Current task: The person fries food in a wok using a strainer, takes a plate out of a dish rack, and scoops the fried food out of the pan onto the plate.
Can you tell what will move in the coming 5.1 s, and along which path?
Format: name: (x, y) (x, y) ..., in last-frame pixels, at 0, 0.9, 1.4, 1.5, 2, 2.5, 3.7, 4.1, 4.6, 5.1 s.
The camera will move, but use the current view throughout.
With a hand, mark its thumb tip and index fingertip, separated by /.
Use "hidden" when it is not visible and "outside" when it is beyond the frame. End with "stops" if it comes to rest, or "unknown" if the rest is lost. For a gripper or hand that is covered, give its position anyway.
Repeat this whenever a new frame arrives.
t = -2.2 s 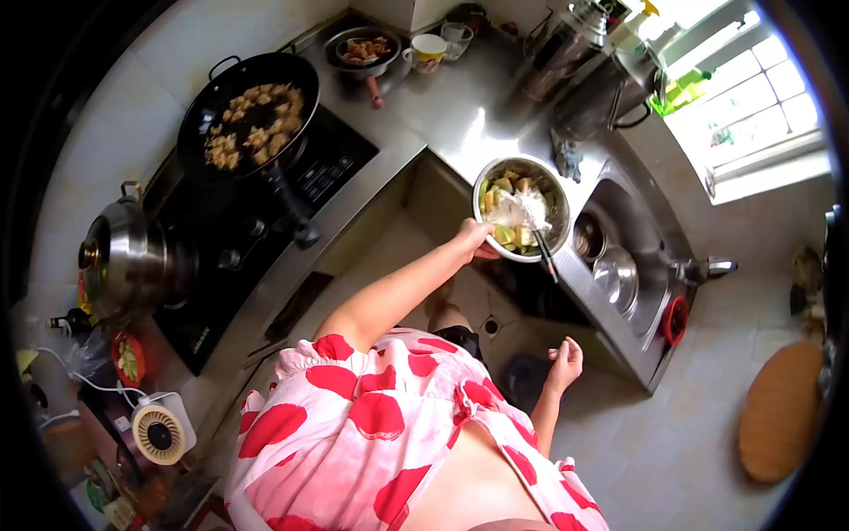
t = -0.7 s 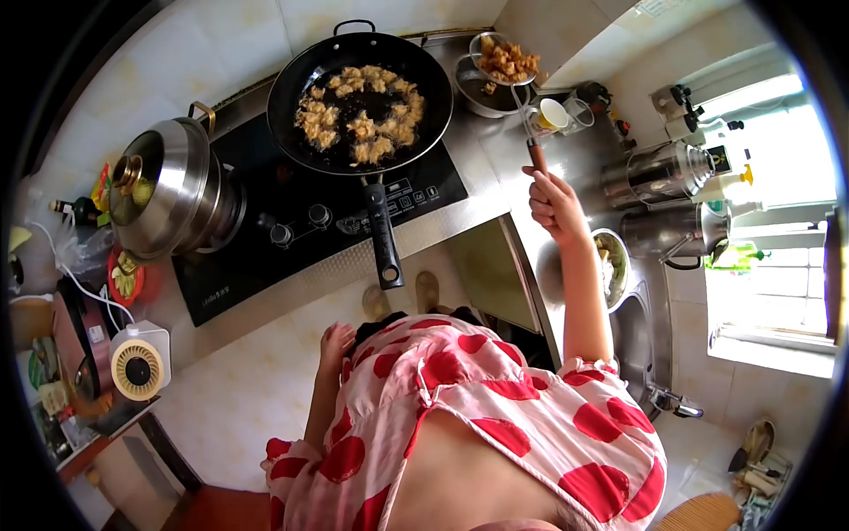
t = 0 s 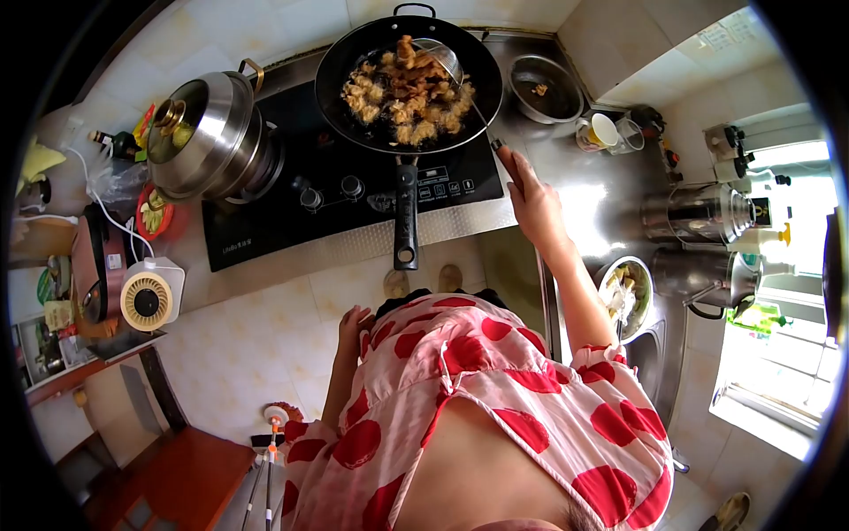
wire strainer with wooden handle: (455, 81) (410, 107) (462, 82) (453, 84) (438, 96) (476, 82) (462, 107) (431, 99) (462, 74) (411, 126)
batch of fried meat pieces: (417, 80) (421, 101) (409, 101) (405, 105) (412, 103) (413, 103) (413, 106) (388, 123) (407, 114) (390, 134)
left hand: (357, 306)/(361, 307) (352, 320)/(353, 317) (344, 306)/(346, 305) (335, 293)/(335, 288) (369, 182)/(362, 162) (361, 172)/(341, 159) (337, 345)/(313, 341) (316, 352)/(298, 347) (321, 369)/(304, 368) (321, 368)/(307, 368)
right hand: (512, 186)/(515, 155) (504, 193)/(502, 164) (516, 165)/(518, 136) (514, 174)/(515, 145) (521, 206)/(521, 171) (531, 186)/(525, 152) (499, 150)/(509, 115) (490, 197)/(492, 169) (498, 146)/(503, 131) (495, 206)/(486, 190)

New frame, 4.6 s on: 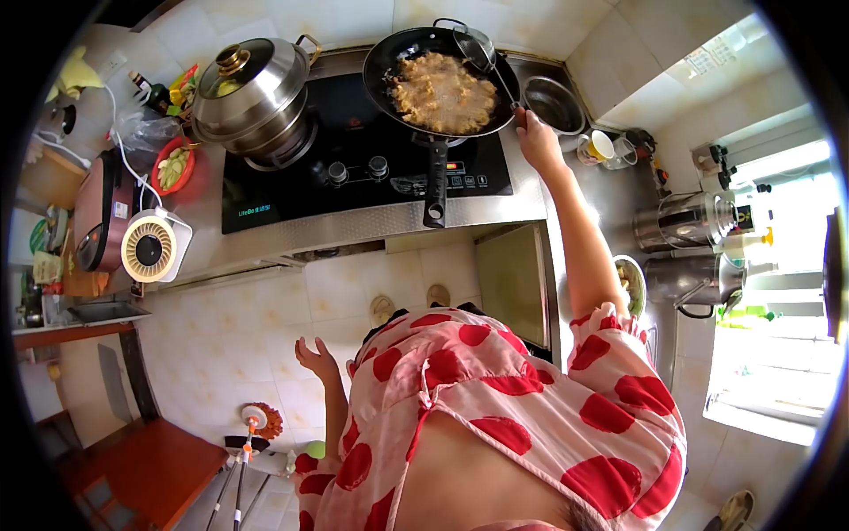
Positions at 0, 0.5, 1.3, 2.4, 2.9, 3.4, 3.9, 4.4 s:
wire strainer with wooden handle: (492, 68) (453, 94) (504, 104) (495, 66) (469, 98) (453, 101) (495, 80) (474, 100)
right hand: (516, 129)/(521, 119) (517, 166)/(508, 156) (532, 165)/(531, 153) (522, 128)/(525, 116) (527, 171)/(519, 154) (504, 169)/(496, 153) (532, 154)/(533, 134) (529, 176)/(520, 167)

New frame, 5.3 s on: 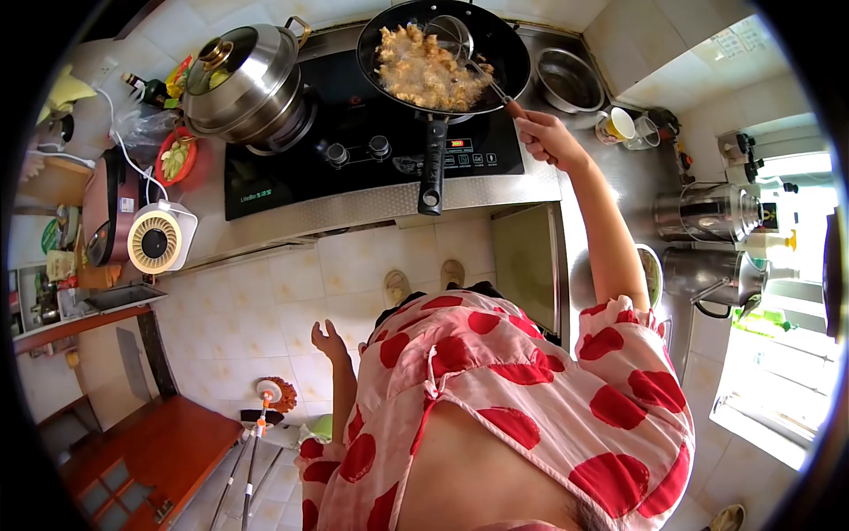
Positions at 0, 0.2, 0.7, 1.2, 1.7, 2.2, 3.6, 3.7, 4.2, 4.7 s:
wire strainer with wooden handle: (471, 60) (458, 59) (483, 59) (459, 79) (492, 73) (472, 70) (486, 62) (490, 60) (519, 56) (467, 74)
batch of fried meat pieces: (428, 70) (424, 71) (440, 73) (441, 68) (437, 71) (443, 66) (443, 72) (446, 70) (447, 68) (441, 73)
right hand: (519, 121)/(510, 117) (522, 142)/(513, 129) (530, 144)/(524, 131) (520, 147)/(515, 138) (541, 147)/(537, 137) (534, 157)/(529, 138) (539, 146)/(534, 131) (545, 151)/(540, 136) (544, 133)/(547, 117) (529, 156)/(523, 136)

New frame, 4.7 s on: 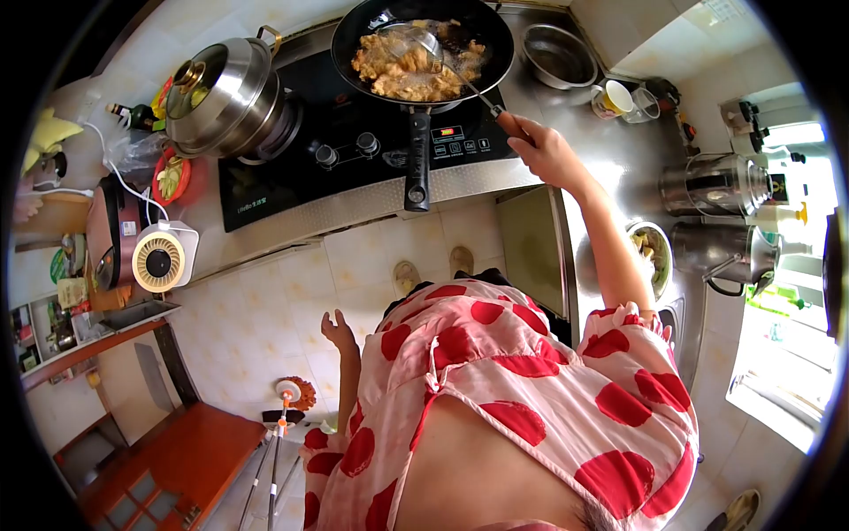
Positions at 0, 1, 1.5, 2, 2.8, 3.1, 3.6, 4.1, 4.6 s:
wire strainer with wooden handle: (440, 61) (456, 51) (405, 61) (443, 35) (470, 53) (489, 57) (437, 62) (450, 93) (436, 84)
batch of fried meat pieces: (415, 64) (430, 73) (433, 62) (420, 63) (421, 63) (418, 63) (410, 68) (413, 62) (418, 59)
left hand: (336, 309)/(326, 312) (331, 299)/(321, 302) (340, 308)/(329, 311) (341, 315)/(330, 319) (342, 316)/(330, 320) (344, 321)/(333, 325) (346, 322)/(334, 326) (346, 327)/(335, 332) (348, 334)/(337, 339)
right hand: (515, 141)/(507, 120) (506, 131)/(498, 116) (474, 125)/(467, 113) (496, 97)/(490, 87) (538, 131)/(534, 111) (536, 127)/(538, 114) (523, 150)/(514, 136) (544, 166)/(537, 160) (523, 150)/(516, 145)

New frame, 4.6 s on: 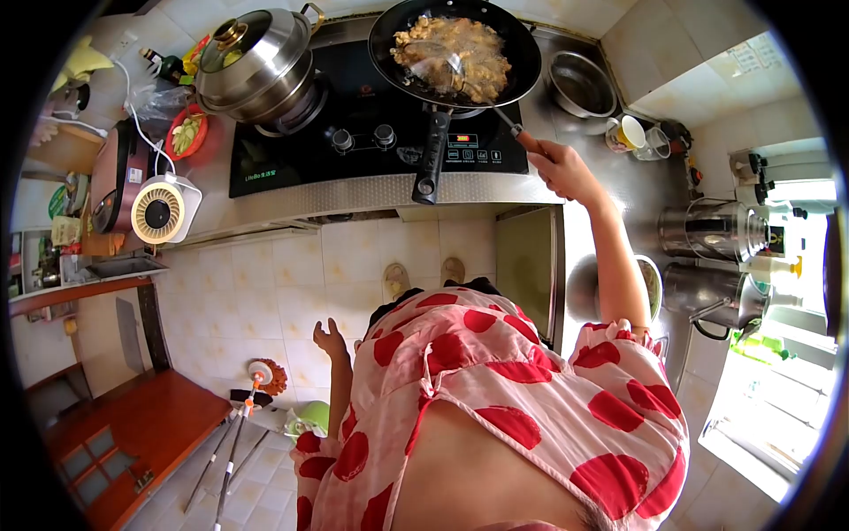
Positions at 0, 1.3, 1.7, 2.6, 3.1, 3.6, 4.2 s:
wire strainer with wooden handle: (464, 82) (483, 83) stops
white plate with red flower pattern: hidden hidden hidden (168, 243) (168, 243) (185, 238) (177, 244)
pull-out dish rack drawer: (244, 236) (244, 236) (251, 232) (248, 262) (256, 287) (251, 290) (240, 290)
left hand: (329, 318)/(318, 322) (225, 246)/(221, 241) (210, 230)/(205, 218) (204, 302)/(216, 304) (211, 332)/(222, 333) (216, 337)/(224, 338) (208, 334)/(215, 335)
right hand: (534, 159)/(528, 154) (387, 270)/(371, 242) (372, 338)/(377, 317) (198, 284)/(197, 279) (182, 260)/(186, 261) (198, 249)/(200, 252) (189, 254)/(192, 252)

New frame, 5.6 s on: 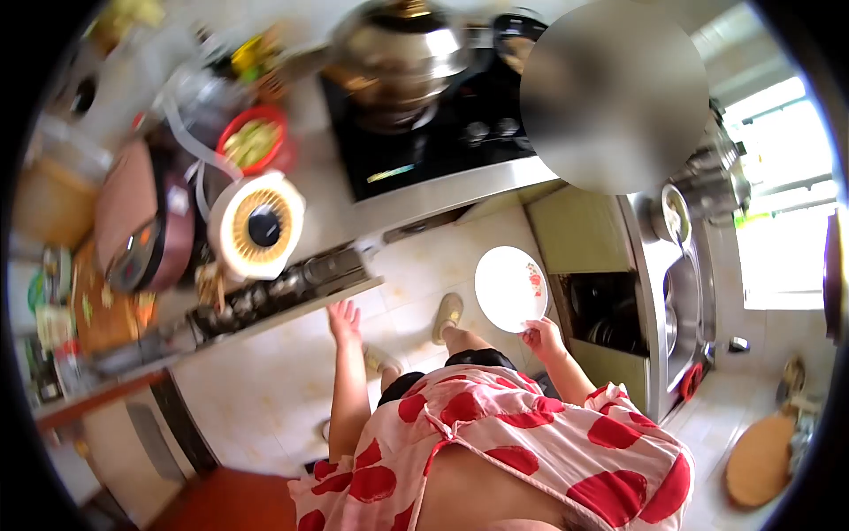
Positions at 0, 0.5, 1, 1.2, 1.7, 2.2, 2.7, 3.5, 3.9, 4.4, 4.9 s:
wire strainer with wooden handle: (579, 78) (579, 78) (579, 78) (579, 78) (579, 70) (597, 58) (588, 64) (611, 64) (598, 74) (588, 73) (602, 53)
white plate with red flower pattern: (511, 288) (623, 209) (620, 146) stops
pull-out dish rack drawer: (279, 303) (296, 278) (301, 278) stops
batch of fried meat pieces: (515, 50) (515, 50) (515, 50) (515, 50) (541, 74) (560, 72) (557, 70) (569, 66) (564, 67) (568, 68) (574, 67)
left hand: (323, 303)/(334, 300) (312, 272)/(322, 253) (333, 262)/(356, 255) (392, 262)/(409, 260) (470, 308)/(469, 307) (450, 321)/(451, 322) unknown
right hand: (529, 321)/(527, 317) (626, 239)/(625, 237) (625, 168)/(623, 169) (626, 164)/(623, 168) (618, 123)/(616, 101) (633, 115)/(628, 98) (630, 116)/(620, 101) (637, 117)/(634, 101) (638, 130)/(627, 117) (629, 127)/(621, 114) (631, 111)/(628, 96)

